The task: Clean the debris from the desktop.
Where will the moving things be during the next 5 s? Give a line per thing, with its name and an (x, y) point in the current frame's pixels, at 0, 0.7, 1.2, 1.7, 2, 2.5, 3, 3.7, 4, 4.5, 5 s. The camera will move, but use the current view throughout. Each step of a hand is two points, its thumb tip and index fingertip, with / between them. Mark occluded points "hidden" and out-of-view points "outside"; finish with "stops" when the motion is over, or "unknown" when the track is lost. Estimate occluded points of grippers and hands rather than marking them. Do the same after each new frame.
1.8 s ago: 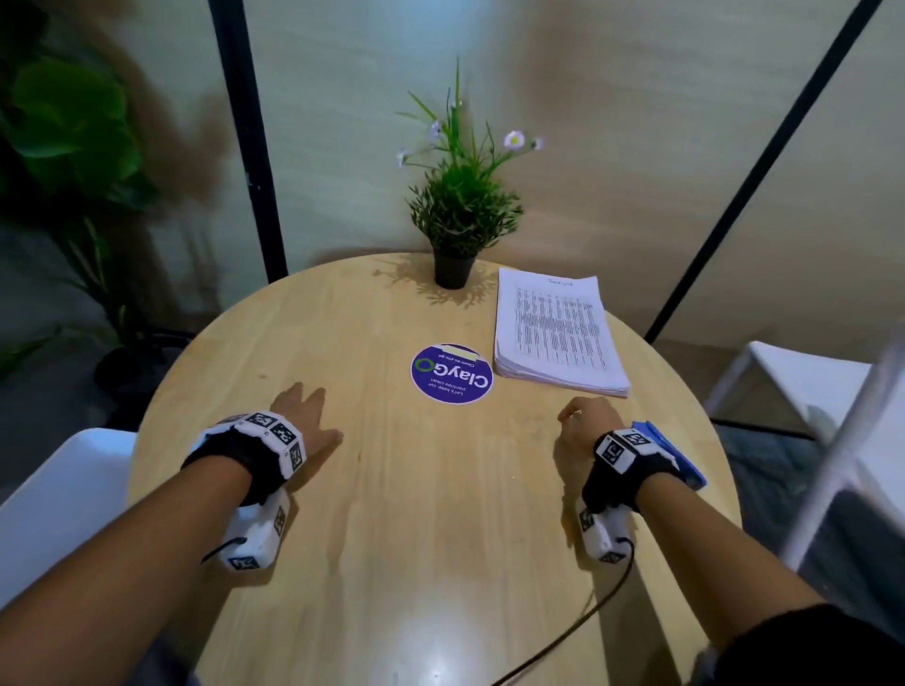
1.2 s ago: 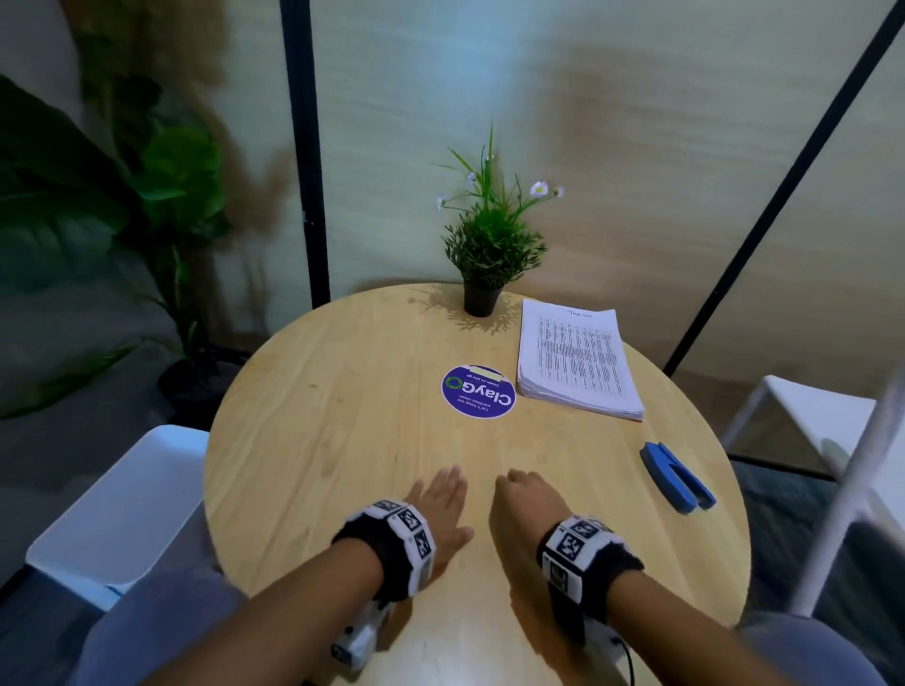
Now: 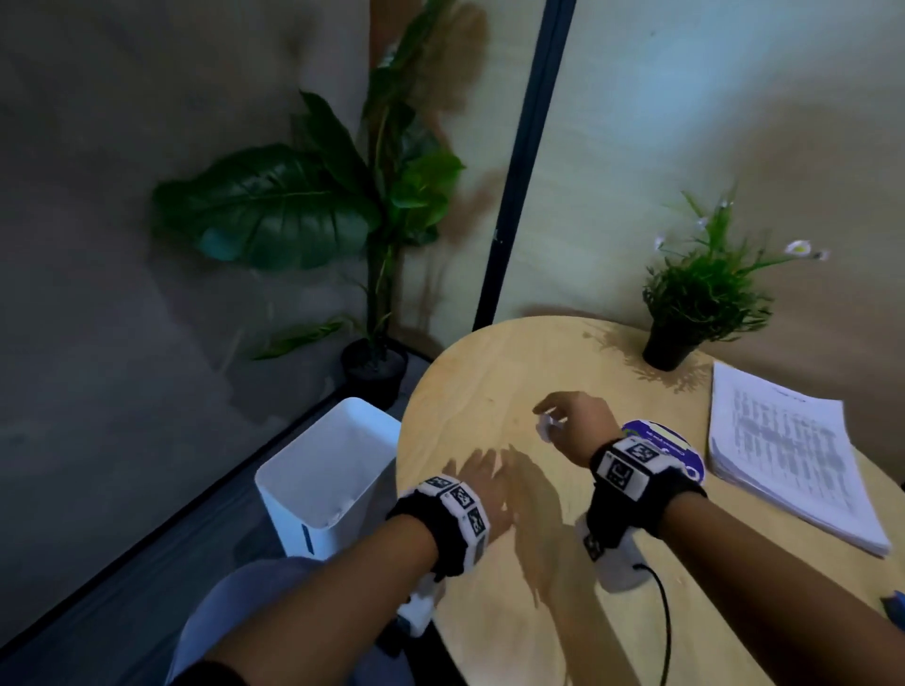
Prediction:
crumpled white paper ball: (546, 426) (343, 426) hidden hidden hidden hidden hidden hidden hidden hidden hidden
left hand: (519, 509)/(510, 458) (348, 439)/(340, 441) (456, 391)/(440, 360) (521, 426)/(494, 390) (561, 447)/(540, 408) (618, 573)/(611, 502) (552, 429)/(530, 380) (637, 582)/(620, 515) (635, 483)/(581, 431) (644, 512)/(620, 457) (696, 520)/(653, 464)
right hand: (551, 421)/(537, 418) (515, 444)/(508, 442) (654, 445)/(651, 441) (654, 420)/(678, 416) (622, 420)/(647, 398) (631, 545)/(604, 494) (723, 499)/(736, 462) (647, 603)/(640, 541) (740, 543)/(767, 514) (703, 559)/(683, 514) (740, 491)/(750, 475)

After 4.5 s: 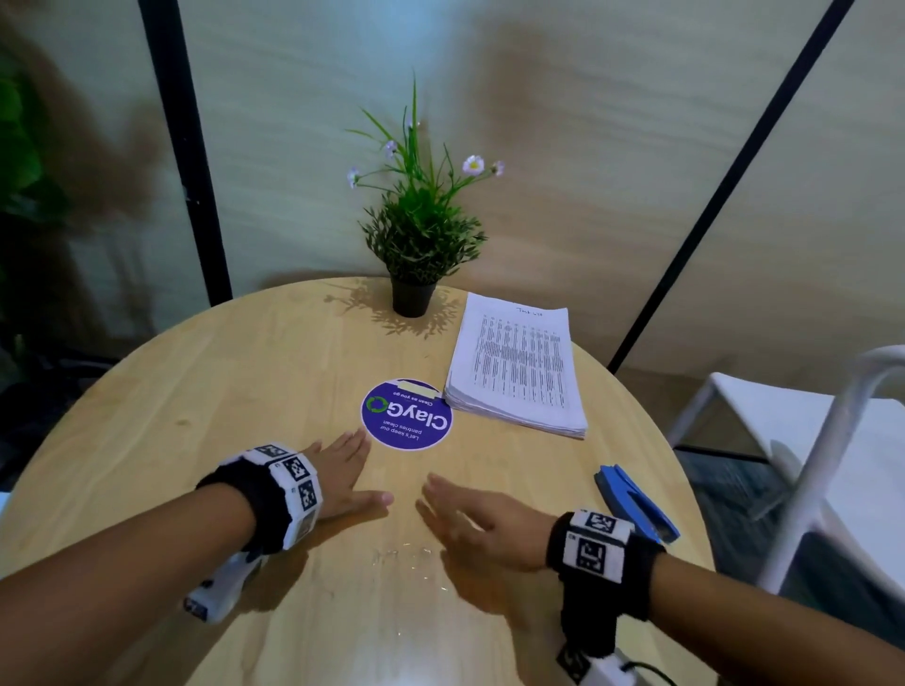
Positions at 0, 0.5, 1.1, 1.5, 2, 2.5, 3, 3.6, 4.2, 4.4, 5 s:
left hand: (388, 494)/(366, 435) (420, 494)/(402, 430) (416, 560)/(420, 475) (355, 416)/(334, 373) (370, 428)/(358, 375) (344, 591)/(369, 496) (193, 428)/(170, 374) (242, 526)/(250, 441) (143, 498)/(117, 425) (130, 507)/(99, 438) (334, 667)/(340, 542)
right hand: (436, 532)/(424, 480) (486, 424)/(497, 402) (411, 406)/(430, 369) (378, 486)/(381, 424) (386, 423)/(406, 379) (390, 555)/(372, 499) (335, 422)/(355, 379) (237, 517)/(252, 447) (372, 512)/(390, 446) (373, 546)/(402, 460) (334, 629)/(332, 561)

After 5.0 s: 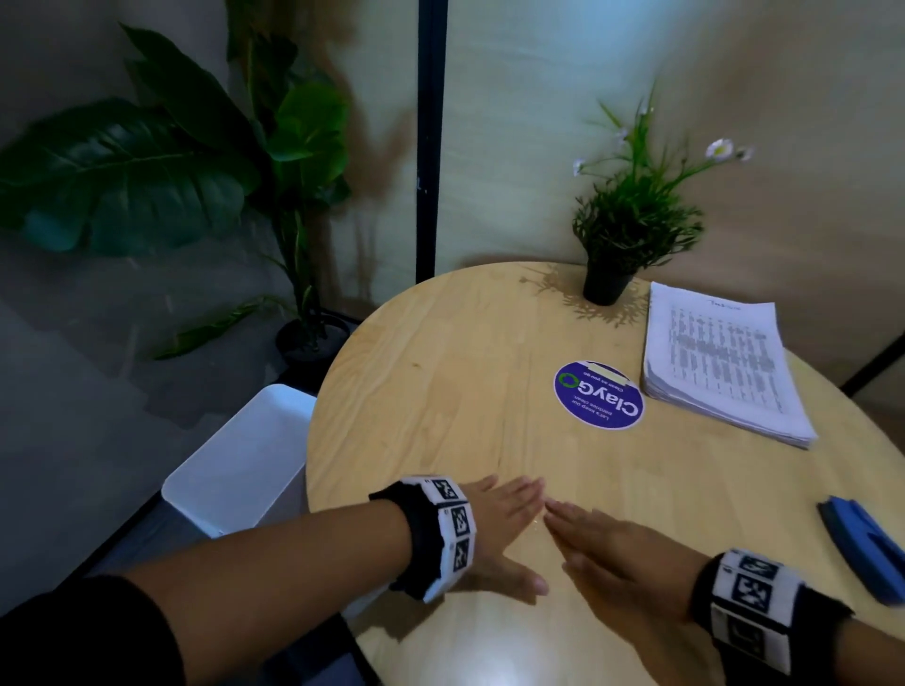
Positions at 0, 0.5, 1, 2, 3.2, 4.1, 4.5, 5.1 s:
blue stapler: (865, 547) (865, 547) (865, 547) (865, 547) (865, 547) (851, 519) outside (798, 499)
left hand: (540, 586)/(539, 490) (418, 473)/(395, 402) (488, 539)/(445, 443) (582, 578)/(515, 475) (638, 671)/outside (546, 493)/(558, 502) (579, 540)/(554, 472) (620, 606)/(575, 500)
right hand: (554, 551)/(536, 502) (718, 517)/(708, 512) (640, 569)/(658, 553) (751, 558)/(796, 524) (819, 609)/outside (868, 550)/(888, 505) outside (724, 500)/(719, 464)

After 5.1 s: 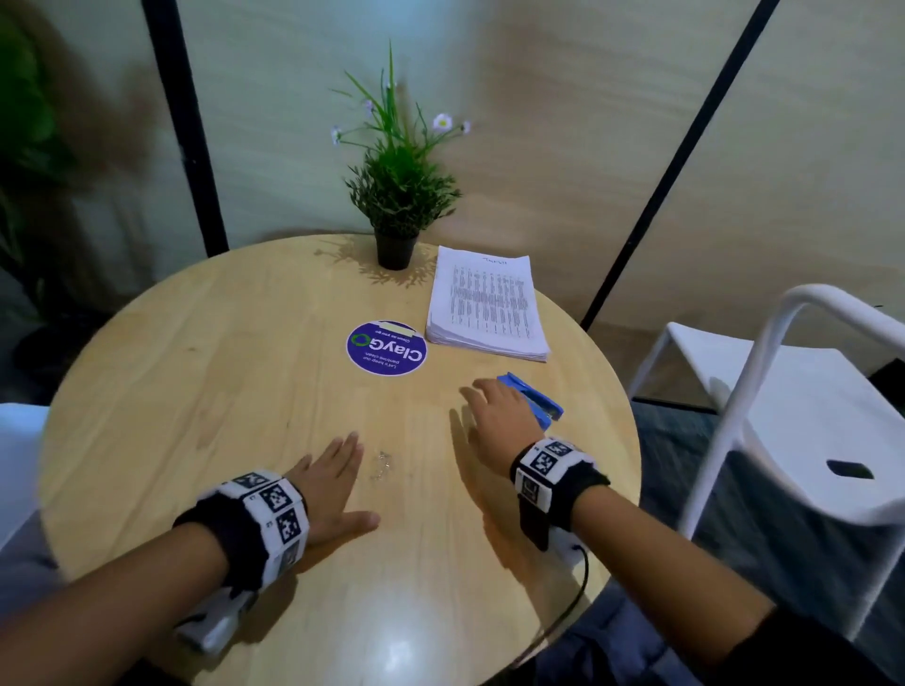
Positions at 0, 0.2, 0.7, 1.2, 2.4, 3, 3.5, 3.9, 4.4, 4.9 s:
left hand: (387, 514)/(356, 441) (394, 520)/(354, 448) (381, 526)/(360, 447) (346, 503)/(355, 446) (336, 560)/(272, 476) (220, 629)/(201, 684) (327, 543)/(337, 579) (358, 455)/(368, 476) (322, 480)/(326, 470) (333, 460)/(338, 444)
right hand: (468, 408)/(467, 382) (455, 477)/(445, 411) (472, 393)/(472, 363) (416, 477)/(387, 434) (388, 517)/(372, 446) (402, 479)/(433, 553) (384, 467)/(410, 542) (376, 427)/(380, 479) (369, 482)/(379, 470) (368, 465)/(368, 439)

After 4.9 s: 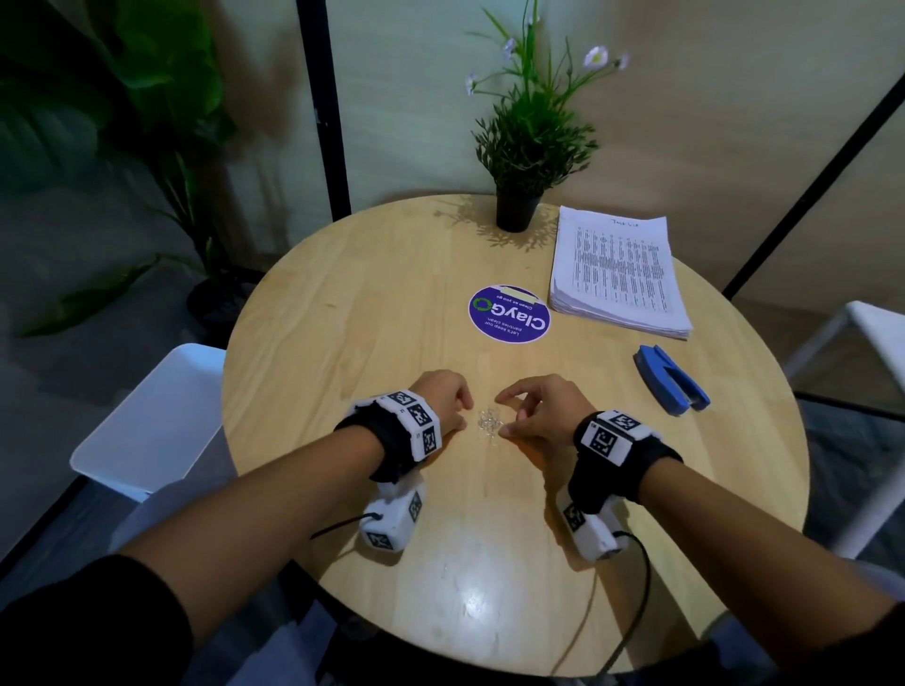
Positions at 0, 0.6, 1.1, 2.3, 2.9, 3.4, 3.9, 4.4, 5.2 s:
small pile of loose metal staples: (489, 420) (483, 429) hidden hidden (510, 429) hidden hidden hidden hidden
left hand: (463, 421)/(466, 407) (451, 426)/(467, 413) (464, 435)/(469, 423) (512, 431)/(511, 424) (485, 432)/(495, 417) (511, 438)/(523, 416) (510, 427)/(517, 425) (504, 417)/(522, 389) (181, 356)/(188, 340)
right hand: (498, 431)/(497, 405) (486, 428)/(473, 428) (487, 435)/(486, 431) (541, 407)/(537, 404) (547, 406)/(543, 402) (555, 406)/(552, 403) (558, 403)/(555, 400) (543, 402)/(538, 399) (227, 362)/(222, 359)

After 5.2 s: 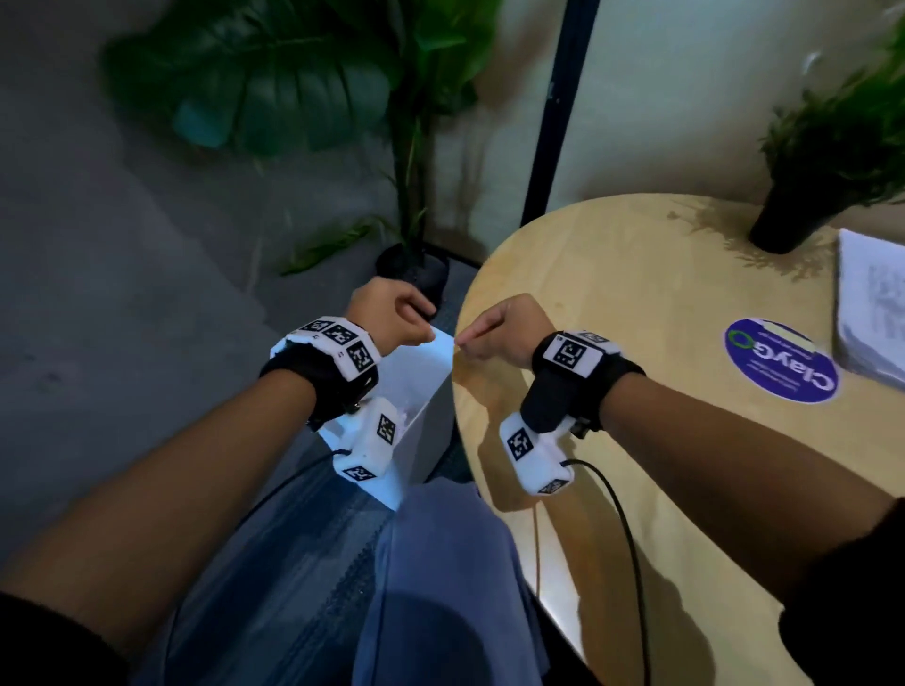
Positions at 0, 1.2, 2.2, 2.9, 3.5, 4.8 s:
left hand: (427, 334)/(435, 318) (366, 354)/(367, 345) (355, 357)/(355, 356) (496, 349)/(514, 306) (693, 509)/(653, 414) (740, 555)/(760, 472)
right hand: (469, 350)/(463, 345) (390, 341)/(384, 334) (391, 338)/(376, 318) (594, 385)/(577, 355) (894, 555)/(886, 483) (813, 529)/(784, 498)

